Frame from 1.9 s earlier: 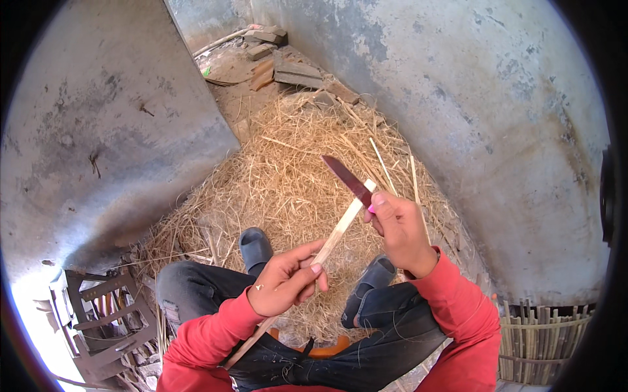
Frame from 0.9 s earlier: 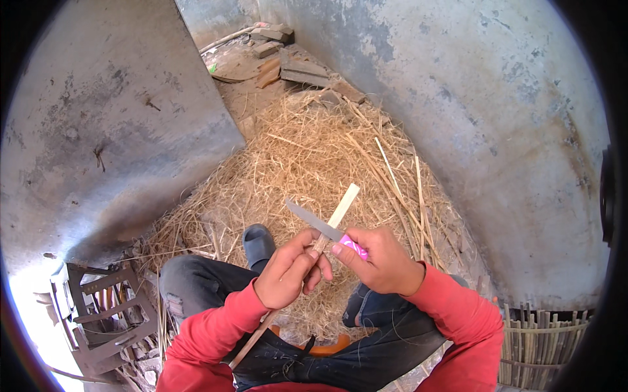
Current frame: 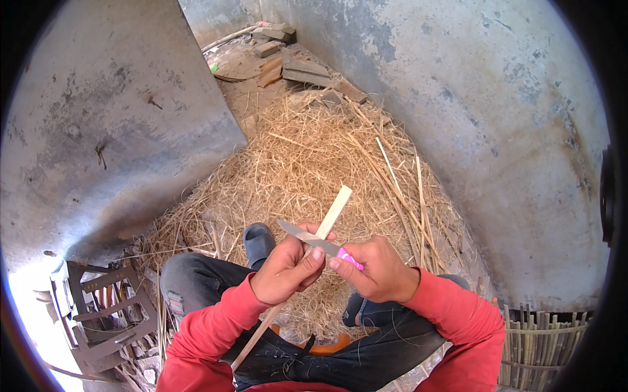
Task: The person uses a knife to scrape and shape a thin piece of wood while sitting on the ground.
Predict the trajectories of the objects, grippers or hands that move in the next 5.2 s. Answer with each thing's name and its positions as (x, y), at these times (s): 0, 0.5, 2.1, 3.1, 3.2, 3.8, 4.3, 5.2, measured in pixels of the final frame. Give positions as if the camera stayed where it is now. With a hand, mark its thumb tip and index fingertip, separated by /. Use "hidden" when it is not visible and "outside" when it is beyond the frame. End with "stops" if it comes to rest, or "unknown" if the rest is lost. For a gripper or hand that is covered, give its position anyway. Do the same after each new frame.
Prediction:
knife with pink handle: (326, 247) (323, 250) (318, 243) (319, 243) (318, 243) (317, 241) (318, 240) (339, 197)
thin pale bamboo strip: (302, 266) (299, 270) (289, 281) (287, 290) (286, 290) (287, 291) (284, 294) (292, 273)
left hand: (320, 247)/(333, 241) (321, 247)/(311, 275) (313, 242)/(309, 270) (311, 242)/(305, 272) (311, 241)/(303, 273) (311, 239)/(314, 269) (309, 232)/(306, 264) (306, 240)/(325, 245)
right hand: (332, 265)/(346, 271) (325, 267)/(341, 273) (325, 255)/(350, 250) (323, 254)/(352, 251) (323, 254)/(352, 249) (326, 254)/(338, 259) (323, 254)/(348, 250) (341, 214)/(365, 216)

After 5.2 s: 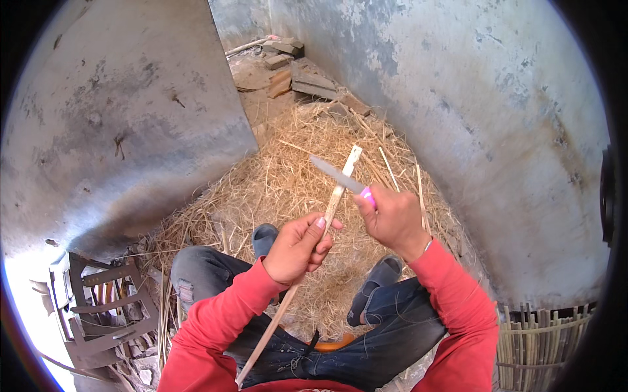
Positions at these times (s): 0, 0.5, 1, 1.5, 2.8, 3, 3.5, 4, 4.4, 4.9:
knife with pink handle: (352, 184) (445, 140) (381, 184) (426, 148) (418, 184) (383, 180) (365, 194) (361, 194) (343, 218) (362, 200)
thin pale bamboo strip: (310, 252) (325, 278) (322, 256) (324, 258) (319, 257) (322, 256) (323, 252) (320, 252) (321, 254) (323, 250)
left hand: (324, 220)/(340, 227) (339, 264)/(349, 274) (330, 242)/(343, 250) (326, 253)/(339, 264) (321, 247)/(338, 259) (325, 247)/(340, 259) (329, 245)/(341, 255) (322, 242)/(338, 251) (325, 242)/(341, 250) (330, 244)/(342, 245)
right hand: (355, 198)/(374, 202) (438, 141)/(444, 160) (383, 193)/(391, 207) (424, 154)/(430, 173) (412, 173)/(412, 191) (398, 185)/(396, 201) (379, 198)/(377, 212) (373, 197)/(372, 216) (358, 218)/(360, 242) (353, 217)/(356, 222)

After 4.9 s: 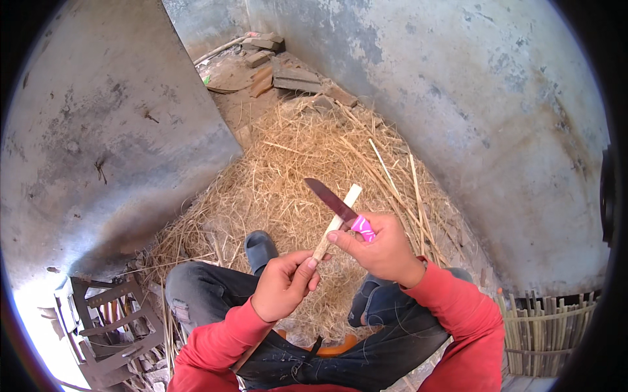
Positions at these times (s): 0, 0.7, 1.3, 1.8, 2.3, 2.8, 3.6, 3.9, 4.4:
knife with pink handle: (345, 213) (363, 200) (334, 220) (317, 248) (315, 252) (363, 199) (326, 238) (325, 243) (340, 222)
thin pale bamboo strip: (308, 268) (289, 261) (298, 275) (295, 283) (293, 294) (297, 302) (295, 296) (297, 295) (303, 299)
left hand: (314, 261)/(329, 260) (291, 239)/(308, 239) (301, 243)/(316, 234) (305, 247)/(320, 230) (309, 250)/(314, 277) (313, 255)/(327, 264) (302, 246)/(320, 246) (313, 255)/(323, 238) (324, 266)/(331, 239)
right hand: (336, 233)/(340, 237) (353, 218)/(357, 218) (342, 236)/(349, 236) (323, 262)/(341, 262) (322, 263)/(343, 262) (368, 210)/(379, 230) (332, 249)/(345, 255) (329, 254)/(342, 261) (331, 247)/(342, 242)

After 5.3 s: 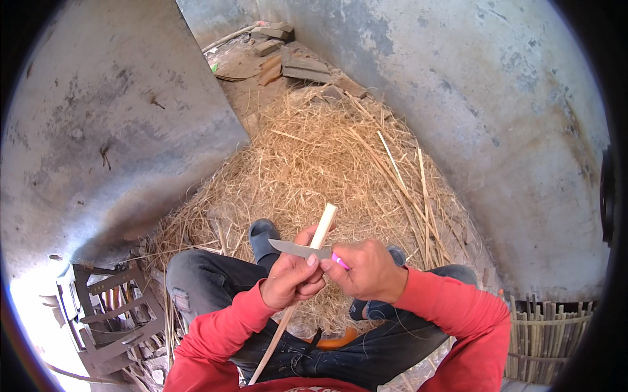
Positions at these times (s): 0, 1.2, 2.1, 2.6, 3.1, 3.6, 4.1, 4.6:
knife with pink handle: (317, 253) (360, 227) (346, 212) (361, 190) (363, 194) (342, 216) (374, 192) (348, 215)
thin pale bamboo strip: (298, 286) (306, 292) (319, 263) (319, 266) (320, 263) (317, 263) stops
left hand: (315, 256)/(330, 229) (312, 254)/(343, 241) (323, 255)/(336, 244) (322, 254)/(336, 246) (324, 253)/(340, 246) (321, 254)/(339, 243) (325, 255)/(334, 237) (325, 255)/(329, 234)
right hand: (321, 265)/(342, 266) (334, 242)/(340, 237) (365, 211)/(368, 223) (368, 202)/(371, 217) (368, 204)/(367, 229) (354, 222)/(360, 239) (359, 214)/(363, 223) (349, 235)/(355, 237)

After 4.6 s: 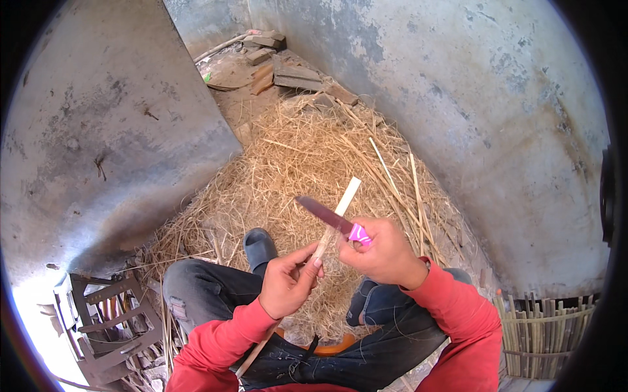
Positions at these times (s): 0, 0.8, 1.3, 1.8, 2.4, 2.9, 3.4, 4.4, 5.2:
knife with pink handle: (339, 223) (353, 205) (368, 182) (348, 206) (333, 222) (332, 218) (356, 193) (331, 216) (361, 199)
thin pale bamboo strip: (310, 268) (300, 264) (311, 276) (309, 272) (309, 272) (308, 270) (308, 269) (306, 264) (288, 255)
left hand: (318, 263)/(322, 242) (308, 256)/(311, 233) (320, 269)/(327, 244) (317, 269)/(325, 248) (316, 268)/(323, 249) (316, 266)/(322, 246) (316, 265)/(321, 244) (311, 262)/(319, 252) (293, 242)/(300, 232)
right hand: (340, 243)/(347, 245) (353, 218)/(362, 229) (375, 190)/(381, 211) (357, 209)/(365, 229) (345, 224)/(353, 242) (344, 221)/(350, 239) (363, 201)/(364, 232) (348, 217)/(352, 250) (346, 226)/(359, 225)

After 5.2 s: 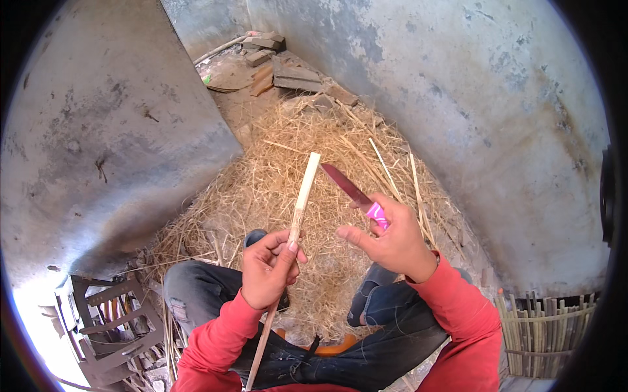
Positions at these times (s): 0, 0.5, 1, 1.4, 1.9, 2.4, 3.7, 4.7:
knife with pink handle: (361, 200) (337, 216) (315, 250) (338, 204) (316, 247) (353, 203) (324, 238) (379, 208)
thin pale bamboo strip: (289, 257) (303, 277) (298, 278) (292, 282) (290, 286) (294, 286) (289, 286) (309, 283)
left hand: (293, 244)/(300, 233) (312, 266)/(320, 233) (304, 248)/(324, 233) (308, 250)/(322, 252) (311, 259)/(315, 257) (316, 265)/(321, 262) (302, 261)/(308, 276) (324, 270)/(330, 244)
right hand: (346, 227)/(359, 226) (342, 232)/(351, 232) (319, 263)/(340, 268) (347, 207)/(367, 219) (324, 254)/(345, 257) (356, 212)/(372, 233) (333, 246)/(354, 253) (351, 218)/(360, 226)

